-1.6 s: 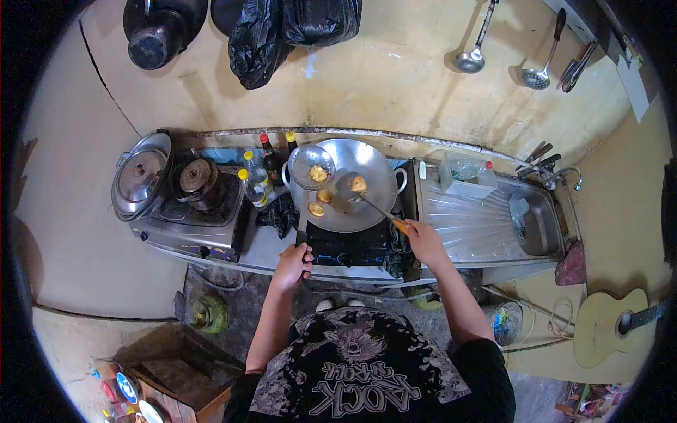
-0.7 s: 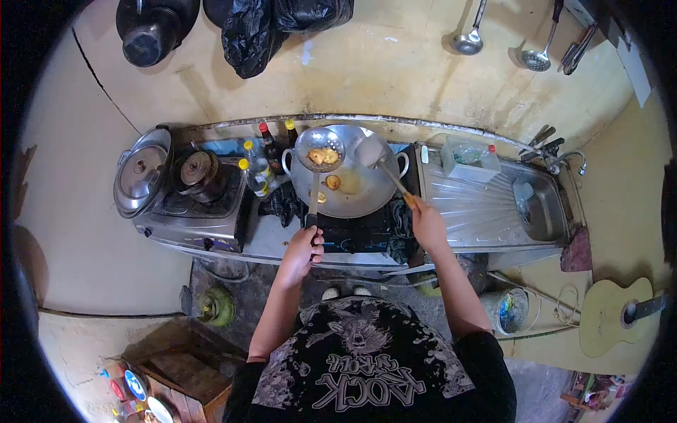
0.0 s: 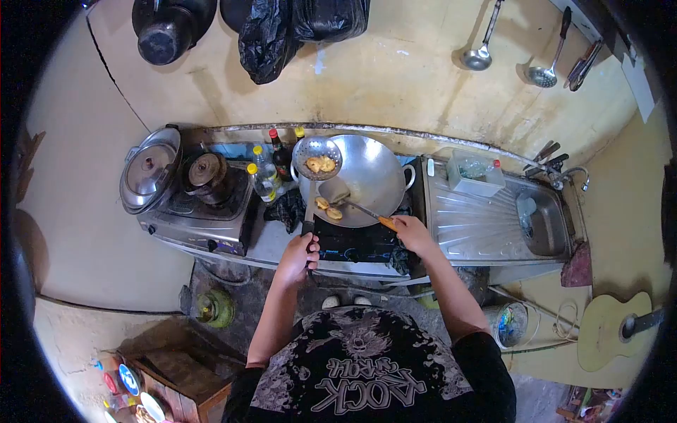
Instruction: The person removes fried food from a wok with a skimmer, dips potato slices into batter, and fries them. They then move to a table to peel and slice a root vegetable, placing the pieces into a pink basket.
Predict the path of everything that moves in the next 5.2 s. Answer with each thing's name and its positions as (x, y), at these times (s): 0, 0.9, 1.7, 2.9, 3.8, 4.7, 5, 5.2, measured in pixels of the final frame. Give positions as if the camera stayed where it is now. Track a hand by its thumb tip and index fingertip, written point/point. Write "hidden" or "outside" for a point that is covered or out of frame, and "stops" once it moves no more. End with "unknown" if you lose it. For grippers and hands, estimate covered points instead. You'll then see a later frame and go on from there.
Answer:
metal skimmer with black handle: (315, 173) (317, 174) (317, 171) (339, 193) (329, 178) (332, 189) (323, 154) (323, 172)
metal spatula with wooden handle: (360, 208) (384, 196) (370, 195) (384, 196) (397, 182) (371, 207) (367, 203) (384, 203)
left hand: (310, 234)/(314, 240) (309, 235)/(314, 242) (307, 236)/(313, 241) (325, 246)/(329, 254) (310, 239)/(316, 245) (308, 247)/(312, 256) (302, 230)/(306, 239) (305, 239)/(310, 248)
right hand: (397, 221)/(394, 218) (413, 220)/(413, 216) (407, 201)/(411, 212) (419, 229)/(424, 235) (420, 240)/(429, 231) (400, 253)/(405, 239) (389, 245)/(398, 245) (407, 251)/(416, 253)

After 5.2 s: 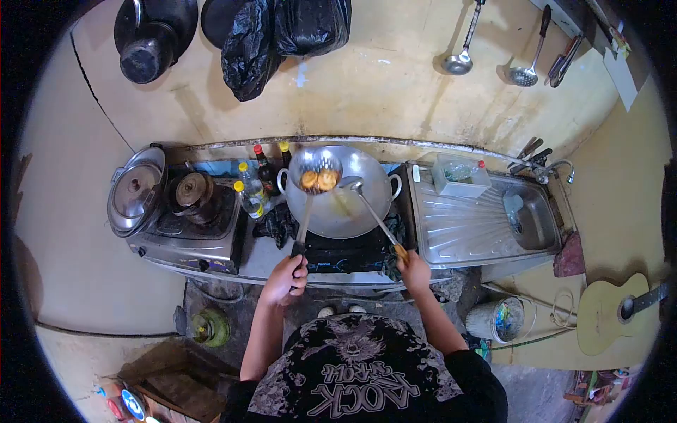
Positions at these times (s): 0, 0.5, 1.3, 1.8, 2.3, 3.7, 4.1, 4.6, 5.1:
metal skimmer with black handle: (312, 187) (309, 182) (330, 203) (326, 169) (334, 158) (332, 160) (336, 175) (338, 219) (272, 299)
metal spatula with wooden handle: (373, 214) (405, 230) (407, 227) (414, 230) stops
left hand: (299, 256)/(304, 264) (297, 254)/(302, 261) (319, 262)/(324, 271) (316, 249)/(321, 257) (303, 240)/(308, 250) (299, 242)/(304, 251) (307, 253)/(309, 258) (328, 273)/(326, 281) (267, 412)/(275, 415)
right hand: (399, 259)/(408, 260) (444, 265)/(450, 262) (447, 257)/(456, 246) (421, 313)/(429, 304) (399, 339)/(401, 338) (386, 350)/(387, 348) (384, 357)/(384, 353) (387, 369)/(388, 366) (410, 403)/(411, 400)

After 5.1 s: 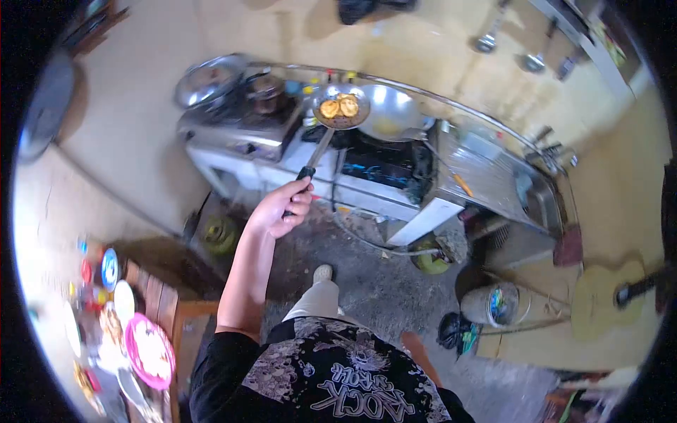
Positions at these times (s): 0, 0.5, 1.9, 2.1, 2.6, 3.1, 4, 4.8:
metal skimmer with black handle: (334, 123) (153, 255) (127, 308) stops
metal batter bowl: (133, 389) (133, 389) (133, 389) (133, 389) (133, 389) (133, 386) (157, 376) (302, 257)
metal spoon: hidden hidden (135, 383) (135, 383) (135, 383) (144, 381) (171, 371) (332, 262)
left hand: (304, 178)/(307, 189) (160, 341)/(163, 346) (145, 325)/(157, 323) (140, 335)/(152, 327) (125, 402)/(123, 400) (140, 399)/(144, 397) (150, 393)/(150, 381) (269, 274)/(275, 262)
right hand: (400, 341)/(401, 339) (361, 329)/(364, 329) (302, 381)/(304, 380) (255, 368)/(254, 363) (128, 390)/(124, 385) (130, 382)/(128, 379) (162, 397)/(159, 387) (338, 292)/(337, 279)

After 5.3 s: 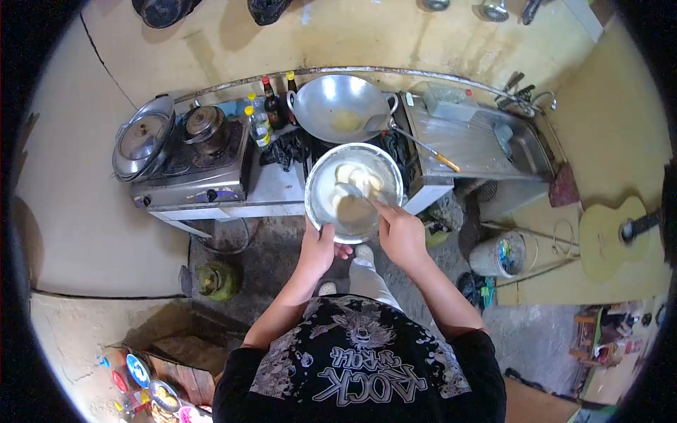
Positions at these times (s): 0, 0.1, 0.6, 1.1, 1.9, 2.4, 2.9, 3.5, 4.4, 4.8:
metal batter bowl: (353, 192) (357, 175) (369, 120) (351, 109) (336, 103) (339, 103) (340, 102) (333, 107) (280, 113) (274, 122)
metal spoon: (360, 196) (358, 177) (383, 136) (362, 115) (349, 122) (347, 122) (343, 131) (345, 131) (355, 108) (357, 111)
left hand: (329, 225)/(323, 210) (337, 205)/(330, 192) (356, 146)/(337, 135) (337, 132)/(323, 122) (322, 124)/(307, 116) (326, 125)/(308, 114) (327, 125)/(308, 113) (322, 128)/(305, 121) (279, 128)/(274, 132) (273, 138)/(269, 141)
right hand: (384, 219)/(377, 203) (390, 195)/(381, 182) (405, 131)/(398, 128) (386, 110)/(378, 102) (368, 108)/(365, 110) (371, 108)/(365, 107) (364, 118)/(358, 119) (367, 116)/(361, 114) (368, 100)/(365, 103) (366, 103)/(367, 106)

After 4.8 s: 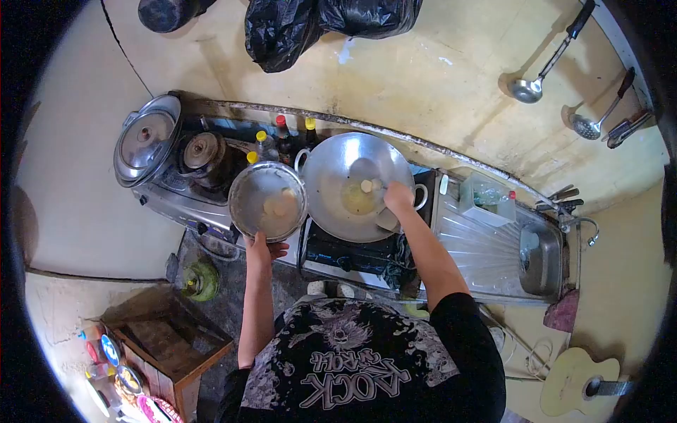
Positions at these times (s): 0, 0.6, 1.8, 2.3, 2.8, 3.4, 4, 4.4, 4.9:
metal batter bowl: (268, 201) (309, 202) (328, 203) (330, 204) (326, 205) (300, 194) (282, 195) (278, 197) (303, 194)
metal spoon: (379, 187) (350, 200) (352, 214) (338, 226) (334, 229) (351, 194) (374, 182) (368, 180) (336, 188)
left hand: (260, 229)/(257, 223) (296, 229)/(292, 223) (307, 234)/(300, 220) (309, 235)/(292, 214) (307, 236)/(286, 215) (293, 221)/(292, 215) (276, 220)/(276, 218) (271, 223)/(273, 220) (291, 222)/(285, 213)
right hand: (389, 190)/(390, 191) (378, 212)/(372, 206) (374, 231)/(370, 224) (366, 236)/(359, 228) (355, 230)/(352, 227) (375, 200)/(367, 200) (384, 183)/(382, 184) (378, 181)/(378, 182) (362, 196)/(358, 193)

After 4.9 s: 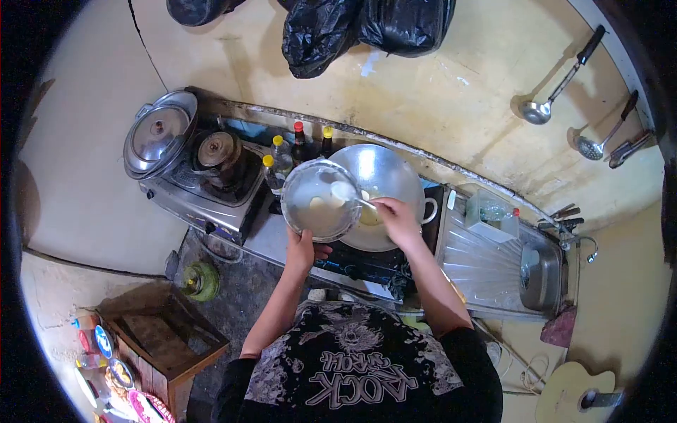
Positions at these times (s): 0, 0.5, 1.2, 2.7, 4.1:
metal batter bowl: (320, 200) (341, 211) (352, 218) (360, 215) (334, 208)
metal spoon: (354, 197) (355, 214) (358, 234) (360, 234) (368, 223)
left hand: (308, 227)/(301, 218) (321, 239)/(309, 220) (329, 246)/(313, 222) (330, 243)/(316, 213) (318, 232)/(313, 224)
right hand: (379, 205)/(374, 202) (380, 224)/(374, 218) (376, 234)/(371, 234) (381, 239)/(376, 234) (391, 228)/(384, 228)

